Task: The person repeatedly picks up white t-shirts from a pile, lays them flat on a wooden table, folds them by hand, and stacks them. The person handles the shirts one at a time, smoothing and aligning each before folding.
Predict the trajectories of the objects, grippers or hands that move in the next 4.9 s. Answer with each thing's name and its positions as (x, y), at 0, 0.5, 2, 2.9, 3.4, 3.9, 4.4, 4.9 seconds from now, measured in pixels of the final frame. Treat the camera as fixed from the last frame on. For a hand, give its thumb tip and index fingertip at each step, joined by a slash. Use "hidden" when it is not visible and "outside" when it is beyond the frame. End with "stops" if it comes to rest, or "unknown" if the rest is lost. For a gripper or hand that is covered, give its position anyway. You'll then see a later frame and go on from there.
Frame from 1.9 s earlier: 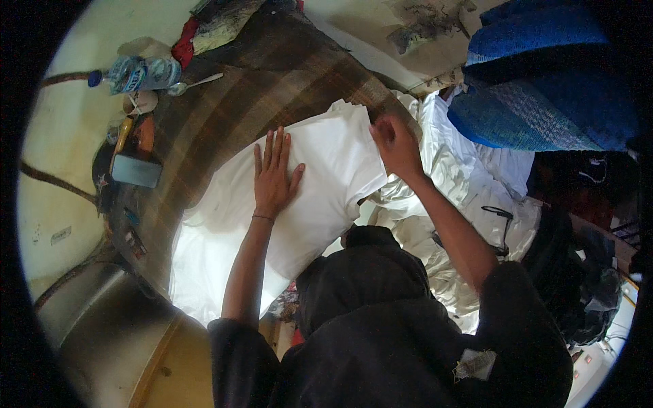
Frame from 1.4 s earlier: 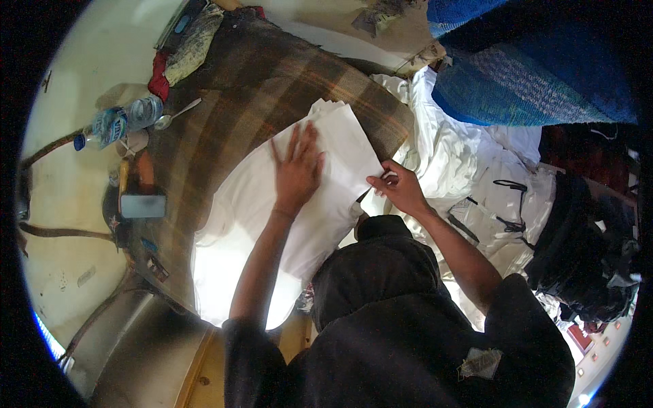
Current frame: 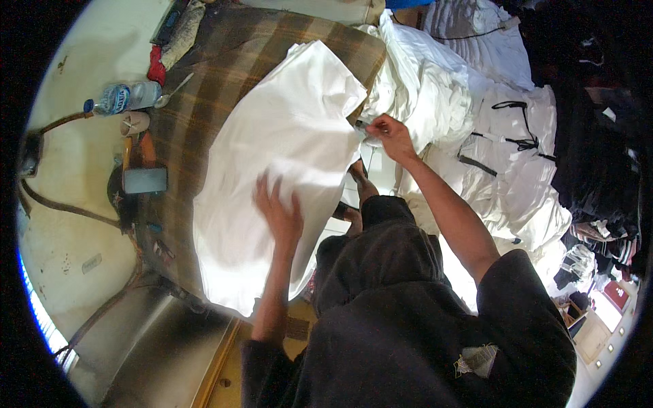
stack of white t-shirts: (278, 178) (279, 184) (277, 209) (281, 195) (264, 202) (269, 209) (275, 220) (275, 219)
left hand: (295, 194)/(280, 178) (284, 286)/(264, 281) (226, 222)/(211, 218) (268, 156)/(251, 142) (269, 99)/(256, 87) (290, 138)/(273, 121) (333, 162)/(335, 162) (344, 158)/(344, 158)
right hand: (368, 129)/(372, 128) (381, 87)/(379, 92) (358, 84)/(359, 59) (345, 86)/(368, 66) (321, 153)/(318, 139) (362, 174)/(342, 167) (286, 135)/(266, 130) (285, 137)/(266, 132)

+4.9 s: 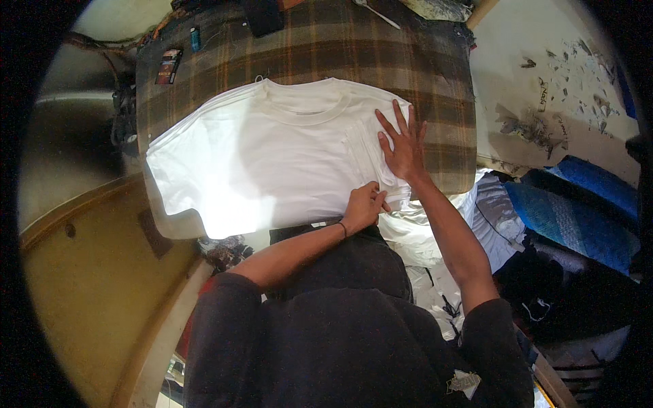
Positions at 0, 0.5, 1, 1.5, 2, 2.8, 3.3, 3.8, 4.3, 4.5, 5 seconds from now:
stack of white t-shirts: (291, 158) (278, 160) (252, 161) (282, 155) (292, 159) (305, 150) (304, 188) (286, 217) (301, 148) (300, 147) (297, 152)
left hand: (389, 193)/(383, 190) (189, 152)/(173, 137) (143, 148)/(158, 152) (237, 231)/(232, 212) (207, 204)/(208, 196) (229, 224)/(222, 216) (252, 281)/(236, 267) (120, 221)/(141, 205) (215, 206)/(208, 207) (209, 198)/(205, 206) (199, 194)/(195, 192)
right hand: (381, 133)/(377, 112) (312, 219)/(312, 185) (210, 149)/(211, 115) (274, 183)/(281, 158) (238, 203)/(233, 194) (383, 208)/(387, 195) (374, 265)/(381, 261) (501, 185)/(471, 172) (401, 189)/(412, 184) (394, 184)/(411, 180) (403, 172)/(405, 171)

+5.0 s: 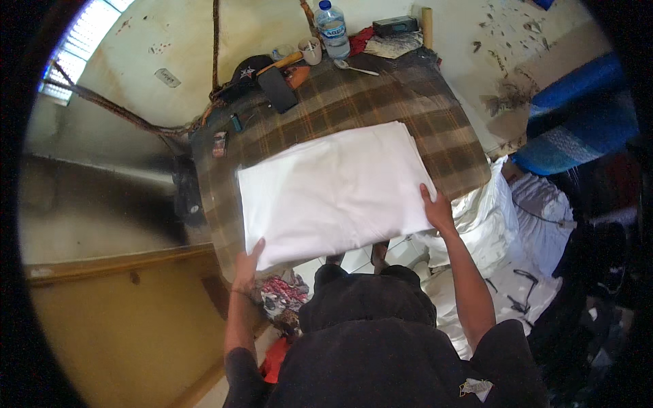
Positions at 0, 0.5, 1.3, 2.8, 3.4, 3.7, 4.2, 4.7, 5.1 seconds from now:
stack of white t-shirts: (335, 196) (349, 243) outside hidden hidden hidden hidden hidden hidden
white t-shirt: hidden hidden hidden (479, 210) (488, 240) (473, 241) (411, 300) (441, 311) (434, 292)
left hand: (263, 243)/(258, 246) (232, 192)/(238, 197) (465, 389)/(474, 385) (353, 203)/(361, 185) (479, 228)/(479, 222) (453, 286)/(485, 286) (314, 269)/(323, 261) (387, 273)/(395, 261) (434, 291)/(436, 276)
right hand: (421, 187)/(428, 190) (461, 263)/(449, 264) outside (474, 216)/(476, 223) (482, 277)/(485, 272) (470, 278)/(475, 255) (485, 315)/(487, 319) (506, 329)/(514, 330) (453, 310)/(469, 292)

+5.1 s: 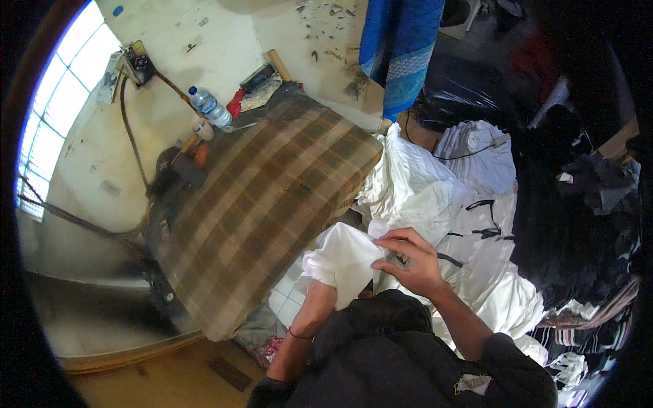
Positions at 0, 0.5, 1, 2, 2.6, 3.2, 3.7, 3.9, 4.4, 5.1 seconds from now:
white t-shirt: (345, 260) (427, 204) (528, 171) (261, 236) (327, 312) (260, 240) (253, 243) (246, 250) (237, 258) (246, 255)
left hand: (340, 257)/(347, 248) (381, 286)/(379, 277) (432, 271)/(438, 258) (158, 265)/(154, 257) (263, 346)/(265, 346) (194, 245)/(193, 250) (207, 277)/(199, 275) (192, 295)/(190, 299) (218, 302)/(209, 309) (280, 323)/(283, 326)
right hand: (375, 267)/(376, 243) (502, 134)/(508, 122) (541, 150)/(548, 135) (491, 95)/(489, 78) (409, 263)/(412, 259) (285, 153)/(292, 147) (218, 236)/(208, 228) (221, 236)/(210, 228) (213, 266)/(200, 263) (234, 293)/(233, 301)

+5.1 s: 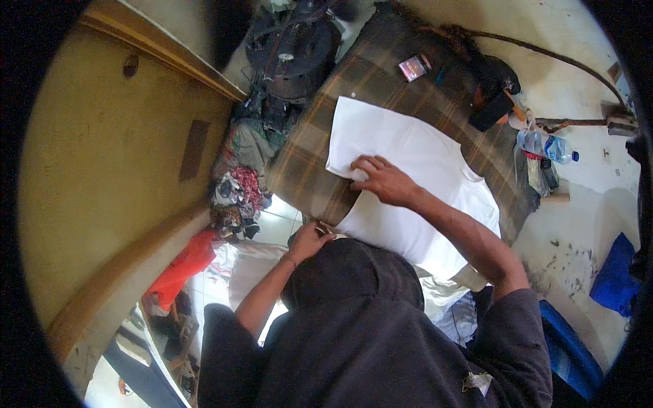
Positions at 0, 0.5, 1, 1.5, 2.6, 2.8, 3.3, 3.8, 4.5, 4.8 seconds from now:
left hand: (330, 231)/(324, 230) (331, 232)/(325, 226) (322, 200)/(318, 192) (478, 212)/(489, 203) (468, 255)/(472, 255) (461, 250)/(463, 250) (461, 257)/(470, 260) (353, 198)/(365, 172) (476, 218)/(488, 208) (475, 207)/(486, 197)
right hand: (367, 183)/(353, 181) (364, 171)/(359, 170) (471, 222)/(475, 217) (497, 239)/(494, 242) (440, 268)/(442, 265) (428, 262)/(430, 255) (436, 278)/(440, 278) (472, 266)/(464, 266) (494, 243)/(493, 247) (488, 255)/(484, 260)

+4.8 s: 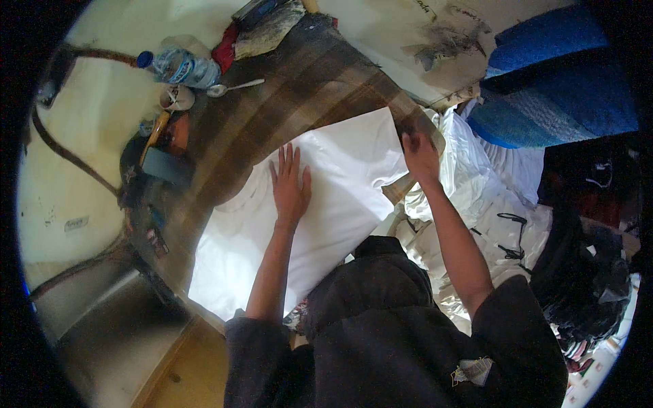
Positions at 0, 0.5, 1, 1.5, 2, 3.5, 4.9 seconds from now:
white t-shirt: (296, 219) (295, 216) (292, 207) (280, 207) stops
white t-shirt: hidden hidden hidden (441, 168) (457, 176) (503, 209) (380, 359)
left hand: (307, 174)/(298, 152) (277, 324)/(264, 313) (232, 211)/(219, 198) (392, 228)/(402, 215) (443, 195)/(434, 181) (489, 222)/(508, 210) (398, 346)/(395, 335)
right hand: (403, 135)/(413, 137) (397, 212)/(399, 205) (405, 259)/(408, 256) (437, 179)/(443, 173) (463, 184)/(466, 183) (515, 229)/(517, 221) (409, 362)/(395, 360)

